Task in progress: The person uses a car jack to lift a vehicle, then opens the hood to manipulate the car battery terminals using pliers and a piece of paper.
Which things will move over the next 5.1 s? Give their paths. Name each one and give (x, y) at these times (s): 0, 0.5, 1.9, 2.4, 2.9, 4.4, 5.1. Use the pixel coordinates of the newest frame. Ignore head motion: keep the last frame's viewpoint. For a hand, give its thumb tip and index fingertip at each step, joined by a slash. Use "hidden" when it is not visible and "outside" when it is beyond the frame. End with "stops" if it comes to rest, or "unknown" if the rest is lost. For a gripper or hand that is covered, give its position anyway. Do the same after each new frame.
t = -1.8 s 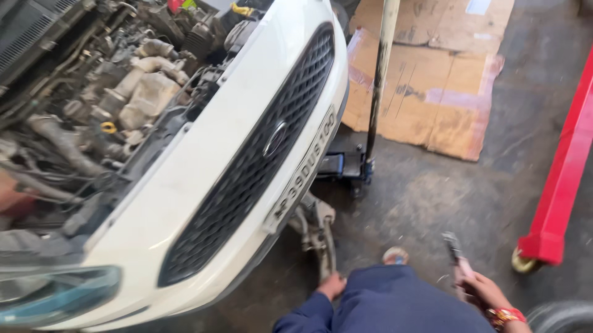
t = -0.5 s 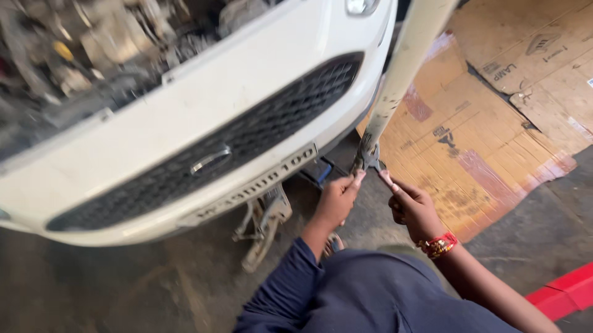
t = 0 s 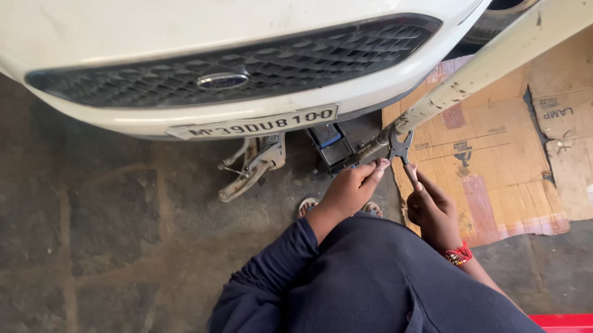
pliers with pink handles: (397, 157) (411, 148) (423, 148) (388, 165) (413, 147) (425, 145) (399, 172)
floor jack with long white handle: (445, 94) (433, 92) (431, 93) (411, 98) (438, 84) (441, 75) (378, 80)
left hand: (379, 173)/(378, 170) (391, 175)/(393, 160) (405, 177)/(408, 165) (379, 176)/(372, 193) (395, 170)/(395, 165) (406, 163)/(406, 163) (376, 184)/(380, 188)
right hand: (417, 188)/(411, 171) (436, 180)/(431, 159) (458, 189)/(453, 164) (415, 187)/(403, 173) (439, 190)/(435, 165) (450, 173)/(445, 152) (431, 194)/(421, 182)

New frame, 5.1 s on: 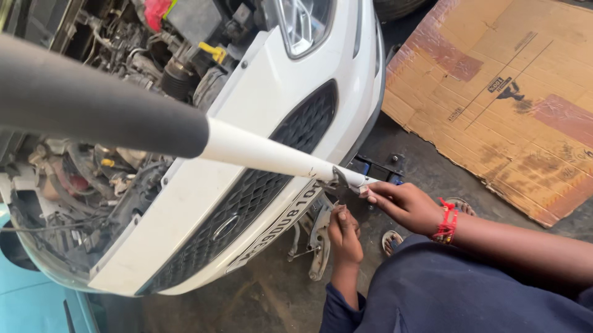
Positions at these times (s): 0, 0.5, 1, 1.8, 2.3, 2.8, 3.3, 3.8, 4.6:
pliers with pink handles: (345, 192) (341, 191) (337, 180) (352, 174) (344, 165) (345, 162) (350, 167) (344, 165) (340, 162)
floor jack with long white handle: (269, 155) (265, 170) (284, 143) (324, 96) (321, 110) (321, 94) (341, 92) (335, 110) (320, 131)
left hand: (339, 211)/(349, 208) (341, 213)/(352, 210) (338, 206)/(351, 201) (342, 182)/(356, 190) (335, 193)/(343, 183) (342, 176)/(359, 192) (344, 173)/(362, 193) (345, 172)/(362, 193) (333, 171)/(356, 185)
right hand: (371, 199)/(362, 191) (368, 194)/(358, 190) (367, 180)/(359, 186) (367, 171)/(370, 179) (371, 169)/(364, 167) (363, 165)/(364, 171) (363, 169)/(361, 170) (363, 168)/(359, 168) (348, 169)/(350, 171)

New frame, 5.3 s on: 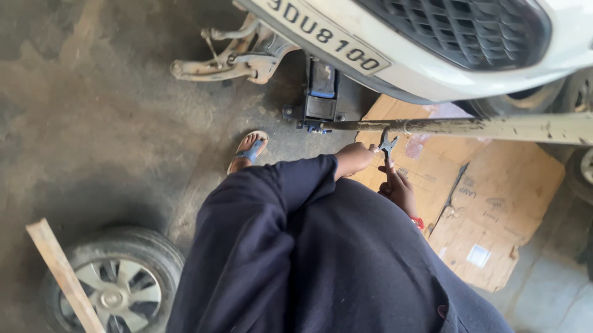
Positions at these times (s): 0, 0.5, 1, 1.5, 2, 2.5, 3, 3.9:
pliers with pink handles: (385, 151) (375, 145) (363, 142) (392, 159) (372, 149) (412, 160) (420, 158) (487, 176)
floor jack with long white handle: (459, 128) (458, 131) (443, 148) (447, 151) (449, 156) (456, 146) (489, 135) outside
left hand: (377, 146)/(364, 165) (370, 141)/(362, 155) (353, 144)/(351, 144) (381, 162)/(375, 171) (375, 155)/(370, 151) (403, 162)/(397, 170) (408, 163)/(396, 174) (490, 186)/(489, 181)
right hand: (394, 170)/(380, 170) (381, 159)/(374, 164) (371, 144)/(364, 156) (405, 176)/(395, 182) (377, 156)/(369, 161) (421, 184)/(408, 187) (435, 187)/(420, 187) (459, 202)/(449, 185)

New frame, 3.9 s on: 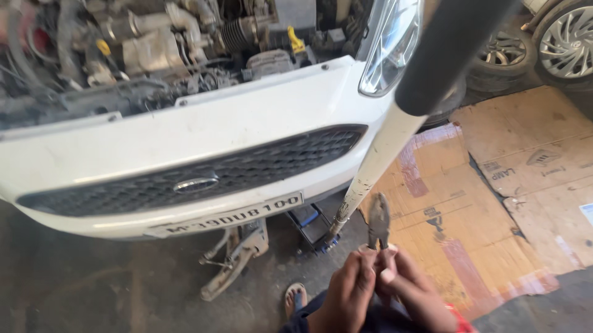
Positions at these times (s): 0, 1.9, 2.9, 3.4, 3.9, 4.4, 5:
pliers with pink handles: (379, 240) (425, 269) (395, 276) (401, 296) (411, 302) hidden hidden
floor jack with long white handle: (382, 153) (388, 174) (478, 197) (383, 163) (383, 136) (396, 141) (394, 120)
left hand: (369, 265)/(375, 252) (291, 86)/(344, 94) (591, 161)/outside (443, 26)/outside outside outside outside
right hand: (388, 267)/(378, 254) (424, 284)/(422, 273) (397, 297)/(395, 287) (401, 307)/(402, 294) (403, 316)/(404, 312) (406, 316)/(405, 314) (408, 326)/(407, 324)

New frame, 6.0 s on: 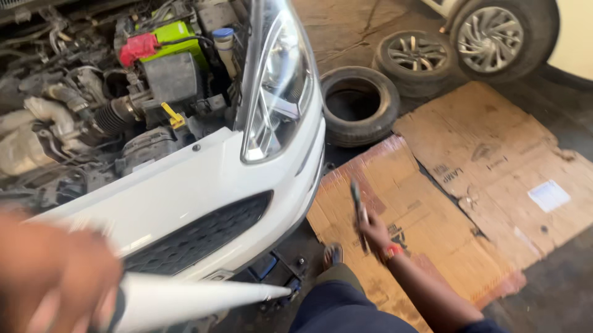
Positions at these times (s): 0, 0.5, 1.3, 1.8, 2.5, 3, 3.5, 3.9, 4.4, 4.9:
pliers with pink handles: (359, 211) (333, 31) (206, 6) outside (153, 6) (165, 3) (171, 10) (177, 17) outside outside
floor jack with long white handle: (181, 298) hidden hidden hidden hidden (186, 38) stops
blue washer reservoir cap: (222, 34) (222, 34) (222, 34) (198, 69) (204, 74) (203, 54) (203, 56) (205, 60) (207, 74) (210, 70)
left hand: (16, 234)/(34, 232) (35, 158)/(43, 146) outside (197, 55)/(191, 50) (209, 64)/(176, 56) (209, 65)/(195, 66) (209, 63)/(200, 68) (210, 66)/(200, 75) (210, 66)/(199, 76) (214, 64)/(204, 78)
right hand: (356, 220)/(354, 215) (326, 45)/(316, 32) unknown

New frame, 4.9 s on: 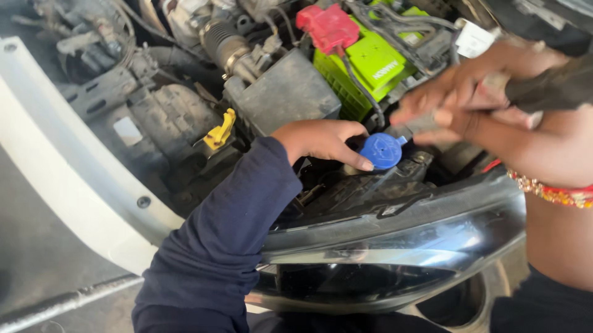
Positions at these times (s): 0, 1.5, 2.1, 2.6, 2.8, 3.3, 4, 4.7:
pliers with pink handles: (514, 97) (474, 134) (477, 136) (456, 119) (458, 126) (464, 136) (476, 144) (482, 138)
blue washer reservoir cap: (381, 151) (385, 151) (385, 158) (391, 137) (391, 140) (387, 150) (388, 167) (388, 166)
left hand: (368, 170)/(366, 143) (377, 173)/(385, 149) (373, 139)/(372, 110) (258, 72)/(237, 56) (243, 110)/(221, 90) (231, 124)/(228, 116) (239, 116)/(232, 115) (244, 121)/(239, 115)
right hand: (444, 124)/(440, 121) (418, 160)/(417, 151) (422, 160)/(410, 150) (420, 139)/(417, 129) (421, 143)/(420, 139) (414, 157)/(406, 149) (422, 170)/(413, 161) (429, 165)/(421, 154)

